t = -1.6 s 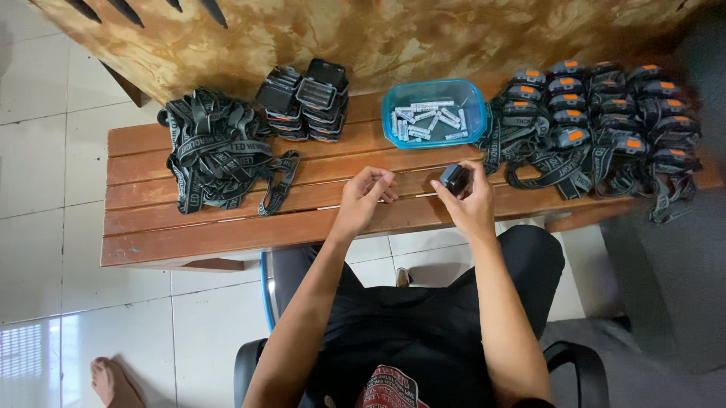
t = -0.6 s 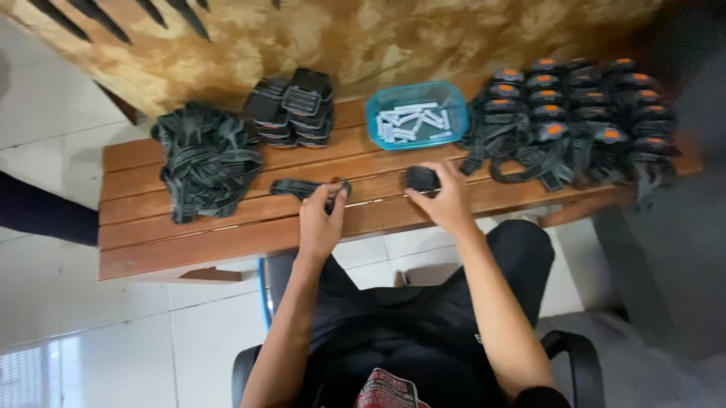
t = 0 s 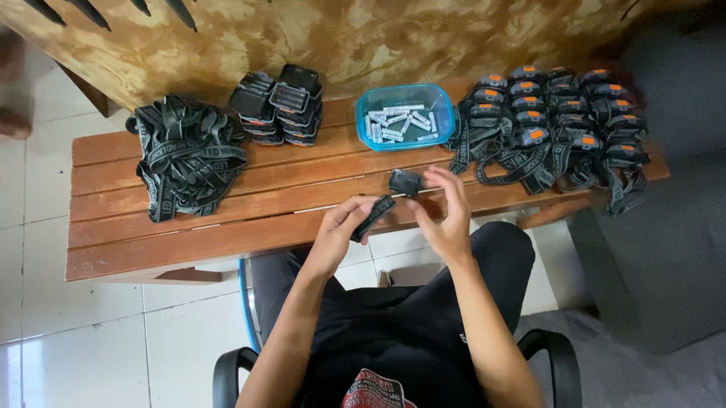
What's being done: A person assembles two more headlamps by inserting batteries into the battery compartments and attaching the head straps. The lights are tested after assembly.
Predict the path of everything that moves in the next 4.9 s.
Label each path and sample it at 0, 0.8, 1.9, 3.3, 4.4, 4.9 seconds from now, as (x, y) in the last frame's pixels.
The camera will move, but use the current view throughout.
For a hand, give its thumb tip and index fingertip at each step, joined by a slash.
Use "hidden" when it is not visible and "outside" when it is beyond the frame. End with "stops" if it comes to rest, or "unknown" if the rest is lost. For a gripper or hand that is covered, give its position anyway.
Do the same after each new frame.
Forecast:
black head strap with gray lettering: (372, 216) (404, 223) (395, 261) (399, 264) (401, 271) (406, 267)
left hand: (368, 204)/(384, 201) (368, 249)/(369, 217) (384, 250)/(386, 225) (385, 255)/(407, 228) (397, 257)/(412, 255) (389, 262)/(400, 256)
right hand: (410, 200)/(426, 171) (452, 219)/(464, 211) (406, 254)/(403, 235) (400, 278)/(398, 224) (414, 281)/(407, 256) (431, 268)/(432, 263)

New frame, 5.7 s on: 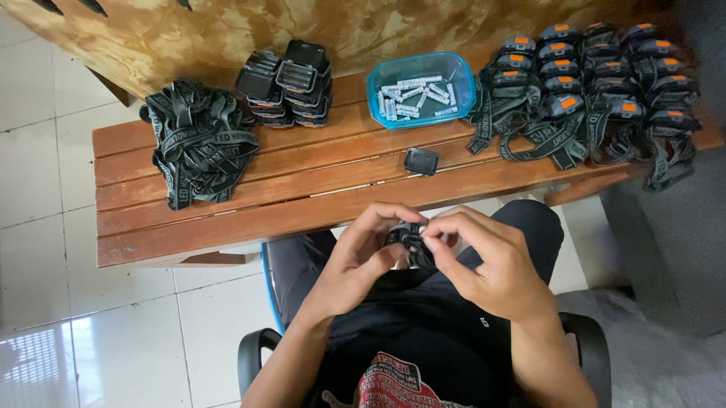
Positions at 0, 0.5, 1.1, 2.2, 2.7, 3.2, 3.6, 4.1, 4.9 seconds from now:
black head strap with gray lettering: (412, 244) (422, 241) (422, 238) (423, 242) (418, 243) (411, 238) (442, 225) (407, 214) (395, 222)
left hand: (407, 249)/(421, 217) (397, 210)/(424, 202) (391, 207)/(389, 213) (398, 224)/(401, 229) (425, 259)/(424, 224) (413, 260)/(410, 218) (397, 251)/(390, 236) (414, 224)/(418, 204) (392, 212)/(406, 208)
right hand: (430, 238)/(424, 241) (440, 210)/(433, 211) (435, 221)/(431, 219) (444, 223)/(437, 215) (428, 243)/(436, 229) (442, 244)/(441, 228) (485, 231)/(509, 214) (416, 249)/(411, 199) (413, 225)/(413, 185)

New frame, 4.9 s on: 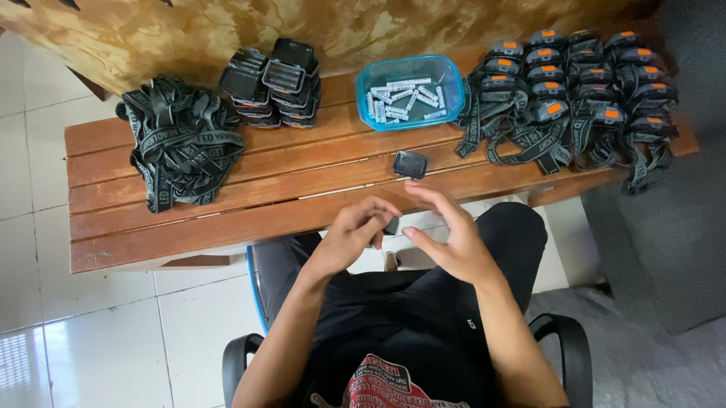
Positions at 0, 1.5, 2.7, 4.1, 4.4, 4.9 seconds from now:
black headlamp with orange button: (410, 164) (393, 150) (386, 153) (384, 156) (387, 160) (388, 163)
black head strap with gray lettering: (386, 227) (402, 199) (399, 202) stops
left hand: (383, 216)/(397, 212) (379, 148)/(384, 138) (389, 161)/(383, 138) (389, 163)/(388, 142) (386, 158)/(392, 149) (379, 146)/(390, 163)
right hand: (404, 230)/(404, 190) (400, 160)/(404, 136) (401, 167)/(402, 146) (407, 164)/(407, 166) (408, 161)/(407, 165) (408, 157)/(411, 160)

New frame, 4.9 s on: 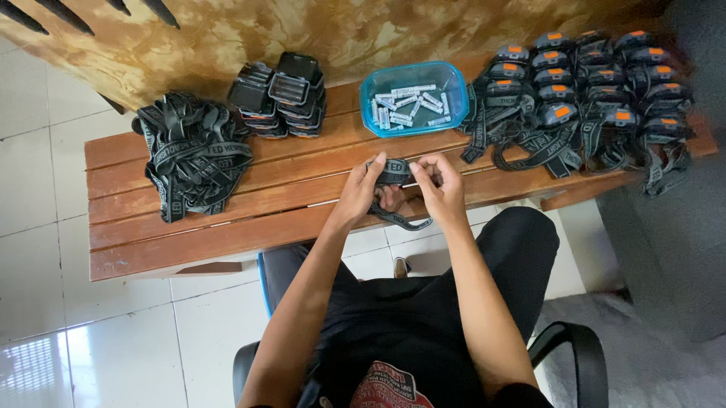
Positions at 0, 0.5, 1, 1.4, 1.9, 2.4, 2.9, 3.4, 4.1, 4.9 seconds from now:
black headlamp with orange button: (392, 171) (403, 172) (415, 169) (420, 170) (425, 176) (421, 180) (416, 183) (419, 181) (431, 175) (437, 173)
black head strap with gray lettering: (400, 211) (403, 212) (406, 210) (404, 199) (399, 199) (396, 201) (403, 208) (406, 207) (406, 208) (393, 192)
left hand: (384, 154)/(395, 170) (395, 169)/(387, 159) (396, 165)/(399, 160) (410, 184)/(408, 179) (400, 173)/(395, 180) (392, 163)/(393, 173) (389, 161)/(389, 169) (391, 168)/(380, 166) (396, 171)/(396, 179) (388, 202)/(380, 176)
right hand: (413, 164)/(416, 167) (415, 172)/(419, 158) (415, 165)/(409, 152) (420, 165)/(410, 153) (409, 181)/(406, 163) (404, 182)/(402, 170) (408, 170)/(398, 169) (403, 187)/(400, 176) (417, 183)/(413, 160) (422, 179)/(427, 154)

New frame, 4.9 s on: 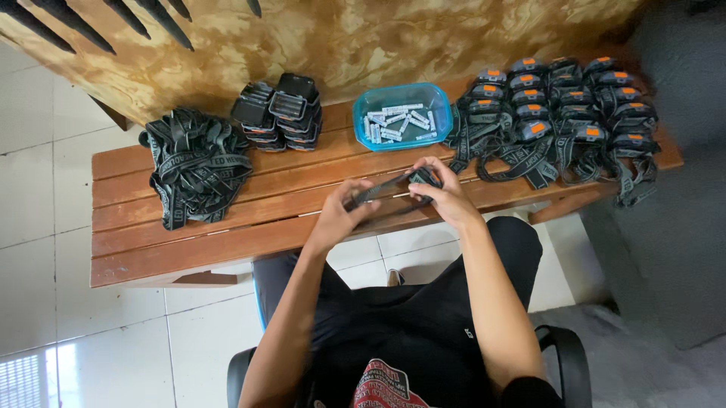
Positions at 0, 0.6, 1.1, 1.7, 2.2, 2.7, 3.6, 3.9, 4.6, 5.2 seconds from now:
black headlamp with orange button: (424, 181) (442, 178) (444, 184) (397, 210) (392, 193) (391, 192) (388, 193) (390, 196) (447, 174) (484, 122)
black head strap with gray lettering: (383, 199) (383, 194) (392, 214) (385, 243) (385, 227) (385, 226) (381, 223) (385, 224) (412, 208) (468, 165)
left hand: (379, 208)/(371, 184) (352, 186)/(348, 177) (373, 220)/(372, 209) (387, 217)/(384, 198) (375, 196)/(379, 182) (377, 193)/(380, 181) (374, 195)/(377, 178) (376, 197)/(378, 181) (387, 207)/(388, 187) (371, 198)/(382, 189)
right hand: (410, 187)/(415, 165) (422, 181)/(431, 158) (423, 192)/(433, 167) (390, 220)/(393, 186) (384, 192)/(382, 191) (385, 188)/(383, 190) (376, 196)/(378, 192) (379, 199)/(381, 192) (439, 187)/(453, 161) (479, 134)/(498, 113)

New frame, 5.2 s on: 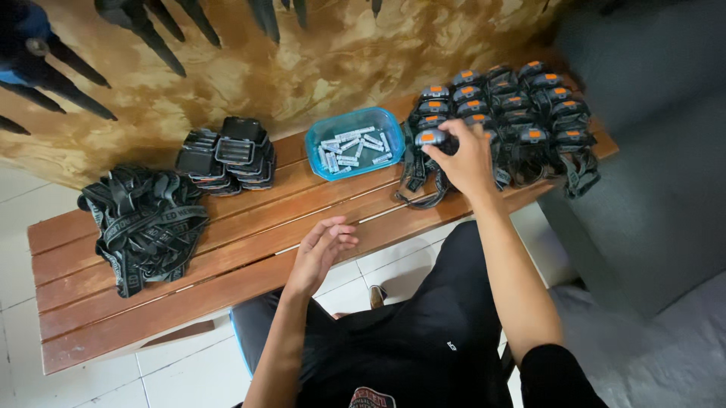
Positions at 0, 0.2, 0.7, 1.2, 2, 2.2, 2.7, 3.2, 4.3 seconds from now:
black head strap with gray lettering: (422, 185) (420, 180) (404, 188) stops
black headlamp with open battery compartment: (196, 153) (196, 153) (196, 153) (196, 153) (151, 160) (210, 188) (340, 210) (342, 204) (342, 203)
left hand: (333, 229)/(344, 217) (333, 229)/(343, 218) (331, 228)/(343, 217) (236, 211)/(239, 210) (131, 172)/(129, 166) (205, 187)/(201, 180) (340, 197)/(335, 186) (358, 233)/(334, 200) (347, 228)/(334, 207)
right hand: (429, 151)/(443, 130) (434, 150)/(447, 134) (401, 163)/(404, 161) (354, 196)/(356, 196) (358, 192)/(359, 193) (360, 192)/(360, 191) (350, 205)/(350, 197) (352, 200)/(358, 200) (343, 160)/(343, 158)

